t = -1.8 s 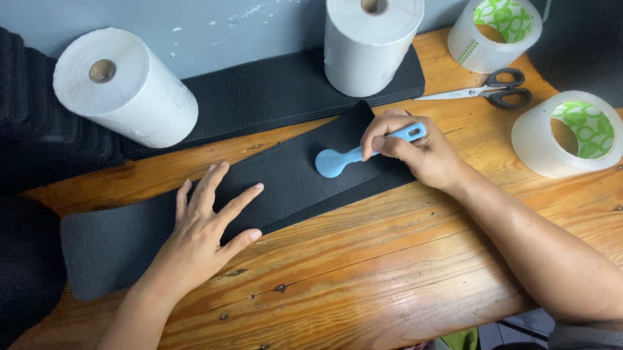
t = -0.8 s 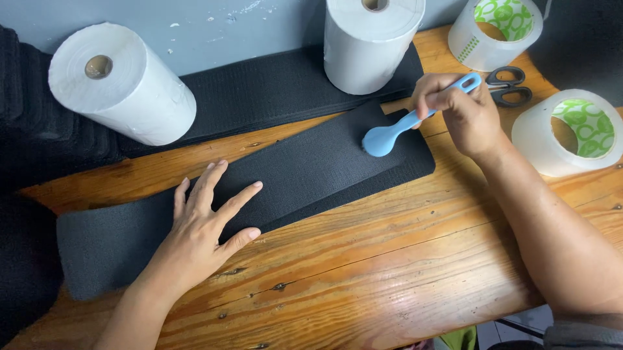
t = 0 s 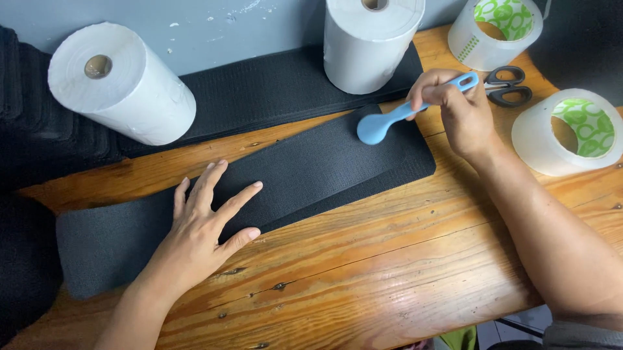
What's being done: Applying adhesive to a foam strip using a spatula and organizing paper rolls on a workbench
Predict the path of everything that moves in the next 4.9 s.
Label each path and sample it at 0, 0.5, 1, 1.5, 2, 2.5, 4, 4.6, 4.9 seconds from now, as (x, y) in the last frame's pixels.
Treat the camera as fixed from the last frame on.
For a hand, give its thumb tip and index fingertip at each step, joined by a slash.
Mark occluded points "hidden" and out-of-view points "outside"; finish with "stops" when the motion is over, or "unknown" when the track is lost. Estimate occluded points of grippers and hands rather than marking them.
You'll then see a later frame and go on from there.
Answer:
light blue plastic brush (spatula): (404, 113) (389, 107) (370, 115) (353, 147) (344, 151) (331, 178) (339, 162) (403, 140) (414, 119)
right hand: (429, 99)/(413, 109) (412, 97)/(396, 107) (388, 105)/(372, 118) (367, 140)/(357, 153) (361, 141)/(354, 157) (346, 169)/(340, 184) (353, 153)/(345, 168) (416, 122)/(408, 141) (431, 102)/(421, 118)

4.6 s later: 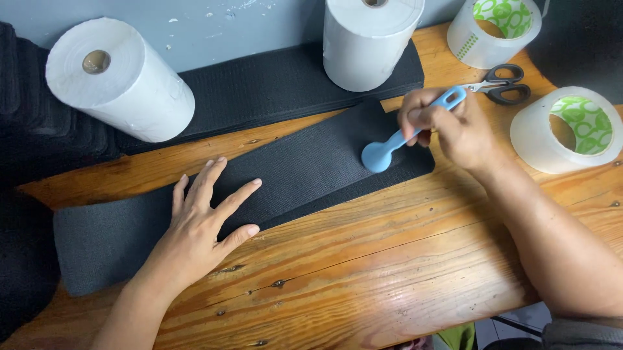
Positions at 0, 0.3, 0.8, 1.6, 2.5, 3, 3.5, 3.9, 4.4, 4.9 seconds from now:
light blue plastic brush (spatula): (402, 137) (413, 117) (361, 125) (334, 163) (358, 143) (345, 144) (280, 161) (281, 171) (295, 162) (244, 193)
black foam strip with curled ends: (245, 190) (245, 190) (245, 190) (268, 185) (292, 175) (300, 176) stops
flat black foam strip: (279, 218) (279, 218) (279, 218) (297, 216) (316, 204) (294, 214) stops
left hand: (253, 228)/(259, 185) (253, 228)/(259, 184) (253, 228)/(259, 184) (272, 235)/(271, 185) (262, 231)/(258, 182) (260, 231)/(259, 186) (264, 232)/(254, 184) (238, 216)/(246, 186) (187, 206)/(163, 176) (159, 186)/(167, 180)
right hand: (415, 119)/(407, 138) (430, 100)/(420, 116) (375, 115)/(362, 128) (347, 154)/(341, 172) (372, 130)/(365, 148) (366, 134)/(357, 150) (296, 149)/(289, 164) (297, 160)/(292, 175) (312, 149)/(307, 165) (260, 182)/(255, 193)

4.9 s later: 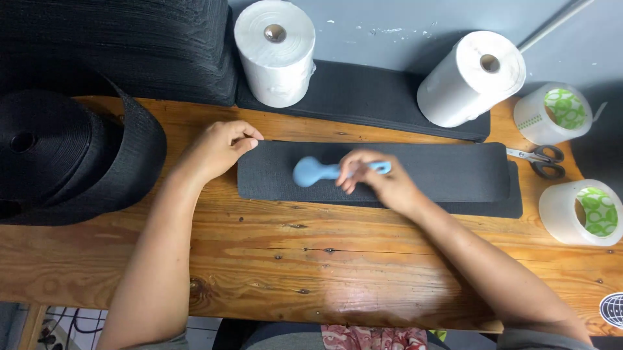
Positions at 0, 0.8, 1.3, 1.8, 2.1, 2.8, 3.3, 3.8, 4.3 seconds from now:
light blue plastic brush (spatula): (333, 171) (297, 141) (271, 176) (275, 158) (273, 175) (275, 169) (310, 139) (332, 151) (351, 184)
left hand: (256, 141)/(262, 138) (248, 133)/(258, 134) (246, 130)/(253, 140) (246, 128)/(248, 143) (245, 126)/(249, 144) (243, 129)/(245, 145) (250, 138)/(256, 142) (252, 144)/(258, 140) (251, 136)/(257, 129)
right hand: (350, 167)/(340, 174) (311, 142)/(300, 147) (283, 184)/(270, 179) (289, 168)/(276, 162) (286, 176)/(274, 175) (290, 172)/(277, 170) (326, 136)/(311, 140) (349, 147)/(340, 155) (370, 174)/(356, 181)

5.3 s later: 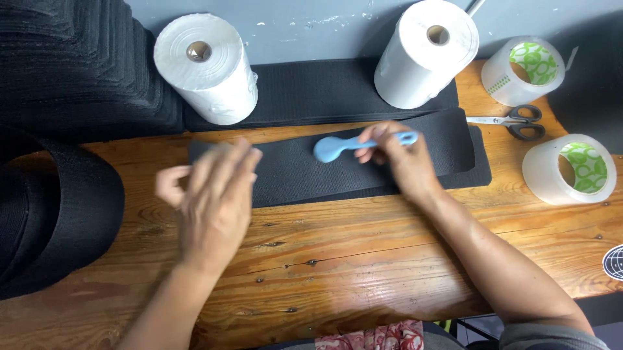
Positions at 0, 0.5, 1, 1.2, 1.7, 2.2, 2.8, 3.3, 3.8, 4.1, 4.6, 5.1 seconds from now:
light blue plastic brush (spatula): (356, 144) (387, 124) (343, 161) (329, 172) (341, 175) (355, 158) (360, 153) (363, 161) (429, 128) (447, 113) (441, 117) (417, 155)
black foam strip with curled ends: (334, 163) (329, 165) (324, 168) (325, 168) (322, 171) (321, 172) (319, 173) (313, 174) stops
left hand: (251, 170)/(256, 152) (286, 201)/(284, 161) (290, 210)/(281, 159) (290, 206)/(285, 157) (283, 209)/(282, 161) (280, 210)/(281, 159) (278, 211)/(279, 162) (297, 215)/(299, 168) (292, 212)/(297, 169) stops
right hand: (377, 129)/(361, 144) (411, 110)/(393, 119) (361, 148)/(347, 156) (347, 166)/(334, 173) (354, 163)/(343, 174) (369, 153)/(358, 160) (374, 143)/(360, 153) (373, 145)/(364, 157) (443, 107)/(430, 120) (466, 95)/(452, 108) (458, 100)/(444, 112) (428, 137)/(418, 152)

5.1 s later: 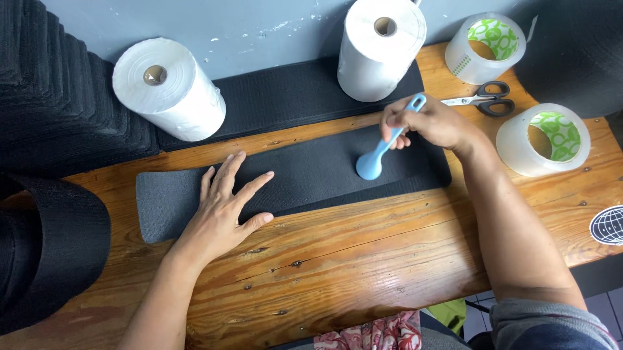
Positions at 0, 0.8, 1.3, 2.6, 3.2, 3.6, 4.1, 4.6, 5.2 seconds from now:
light blue plastic brush (spatula): (386, 145) (314, 143) (387, 120) (384, 132) (415, 111) (404, 138) (440, 142) (421, 117) (442, 100)
black foam strip with curled ends: (287, 175) (297, 203) (297, 202) (284, 175) stops
flat black foam strip: (308, 205) (311, 236) (310, 237) (300, 206) stops
left hand: (268, 215)/(271, 175) (280, 245)/(279, 197) (279, 244)/(277, 196) (270, 214)/(268, 175) stops
right hand: (392, 126)/(386, 142) (321, 143)/(312, 142) (388, 106)/(380, 117) (393, 117)/(384, 128) (434, 97)/(420, 108) (418, 123)/(407, 137) (451, 119)/(445, 136) (440, 95)/(424, 112) (467, 81)/(448, 95)

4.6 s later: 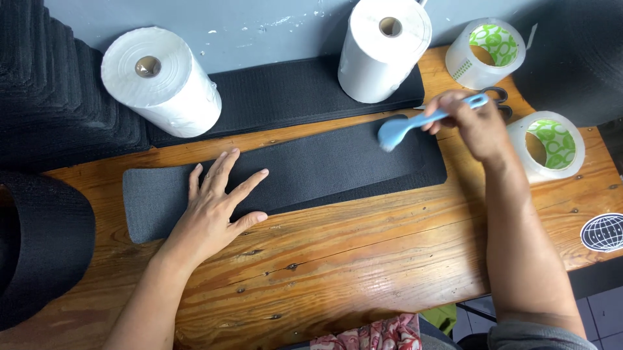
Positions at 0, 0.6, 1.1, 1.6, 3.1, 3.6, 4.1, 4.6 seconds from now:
light blue plastic brush (spatula): (422, 121) (444, 103) (431, 118) (456, 107) (520, 125) (472, 139) (390, 134) (369, 145)
right hand: (443, 99)/(426, 115) (470, 85)/(450, 99) (451, 98)/(433, 116) (472, 89)/(457, 104) (545, 105)/(519, 120) (511, 116)/(472, 132) (404, 117)/(391, 130) (378, 139)/(366, 144)

